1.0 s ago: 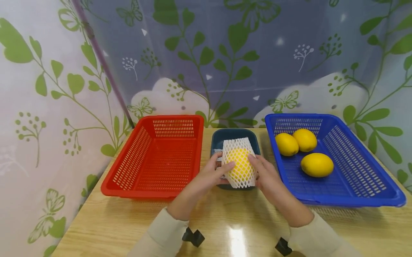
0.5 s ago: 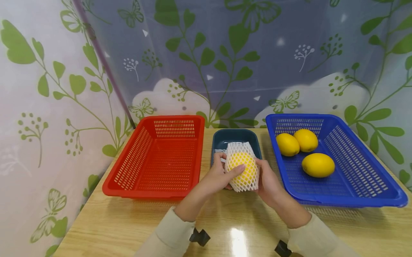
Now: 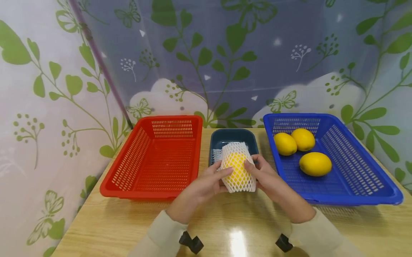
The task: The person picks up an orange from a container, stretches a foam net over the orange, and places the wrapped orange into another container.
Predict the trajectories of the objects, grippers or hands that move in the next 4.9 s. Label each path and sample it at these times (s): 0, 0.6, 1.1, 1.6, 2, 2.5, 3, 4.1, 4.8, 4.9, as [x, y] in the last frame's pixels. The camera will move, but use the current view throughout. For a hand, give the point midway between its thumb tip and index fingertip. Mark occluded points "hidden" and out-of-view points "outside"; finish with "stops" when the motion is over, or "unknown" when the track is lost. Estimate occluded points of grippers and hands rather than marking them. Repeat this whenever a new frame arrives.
orange wrapped in white foam net: [237, 168] [234, 163] [187, 139] [154, 128] [152, 125] [150, 133] [156, 140] [159, 143] [157, 146] [157, 146]
left hand: [232, 162] [228, 156] [186, 135] [155, 125] [154, 122] [151, 126] [158, 135] [161, 134] [180, 119] [195, 123]
right hand: [244, 157] [242, 152] [222, 156] [191, 166] [191, 169] [189, 172] [190, 173] [193, 172] [239, 162] [252, 156]

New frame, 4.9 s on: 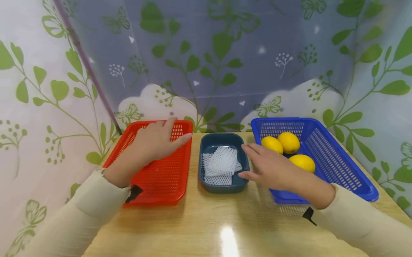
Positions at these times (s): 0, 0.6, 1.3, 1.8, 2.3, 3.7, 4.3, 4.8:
yellow orange: [301, 165] [301, 165] [301, 165] [299, 165] [300, 165] [283, 162] [243, 179] [232, 187]
left hand: [184, 127] [258, 161] [276, 173] unknown
right hand: [240, 158] [280, 152] [284, 160] [288, 164] [289, 163] [278, 157] [245, 173] [235, 181]

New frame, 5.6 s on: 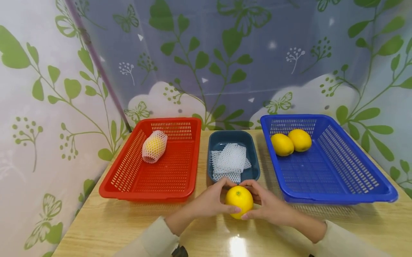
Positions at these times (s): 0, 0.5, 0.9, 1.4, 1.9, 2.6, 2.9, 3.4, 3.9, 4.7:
yellow orange: [239, 202] [237, 207] [238, 209] [238, 211] stops
white foam net: [232, 157] [232, 157] [232, 157] [232, 157] [232, 157] [229, 157] [229, 157] [229, 155] [231, 151] [239, 162]
left hand: [237, 194] [235, 199] [236, 201] [236, 203] [237, 206] stops
right hand: [238, 195] [236, 201] [237, 203] [240, 172] [238, 151] [234, 154] [236, 154] [234, 153] [236, 148] [249, 161]

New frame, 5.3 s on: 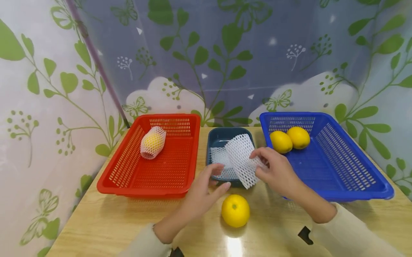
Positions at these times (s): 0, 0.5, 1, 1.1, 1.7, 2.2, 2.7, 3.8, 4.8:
yellow orange: [236, 211] [236, 211] [236, 211] [236, 211] [236, 211] [236, 211] [236, 211] [236, 210] [238, 201]
white foam net: [244, 161] [238, 167] [237, 170] [238, 168] [243, 186] [238, 184] [237, 200] [235, 210] [238, 199]
left hand: [226, 172] [226, 151] [222, 153] [221, 153] [230, 164] [231, 172] [225, 190] [220, 192] [228, 190]
right hand: [252, 162] [245, 172] [241, 165] [243, 159] [237, 158] [239, 167] [243, 186] [245, 194] [242, 188]

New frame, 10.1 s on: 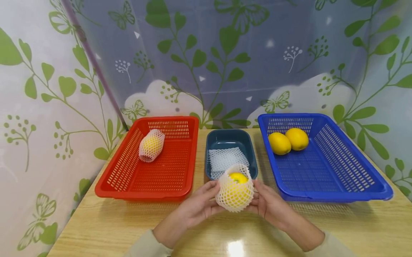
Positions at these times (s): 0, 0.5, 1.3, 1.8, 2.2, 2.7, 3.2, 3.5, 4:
yellow orange: [236, 189] [236, 189] [237, 188] [238, 190] [237, 192] [233, 195] [233, 201] [232, 200] [235, 204]
white foam net: [236, 190] [236, 188] [235, 189] [238, 191] [237, 193] [233, 196] [233, 203] [231, 200] [235, 204]
left hand: [222, 181] [221, 178] [222, 180] [224, 181] [223, 177] [228, 184] [226, 187] [224, 186] [230, 189]
right hand: [244, 179] [244, 179] [245, 178] [246, 179] [245, 182] [239, 187] [240, 186] [238, 189] [240, 193]

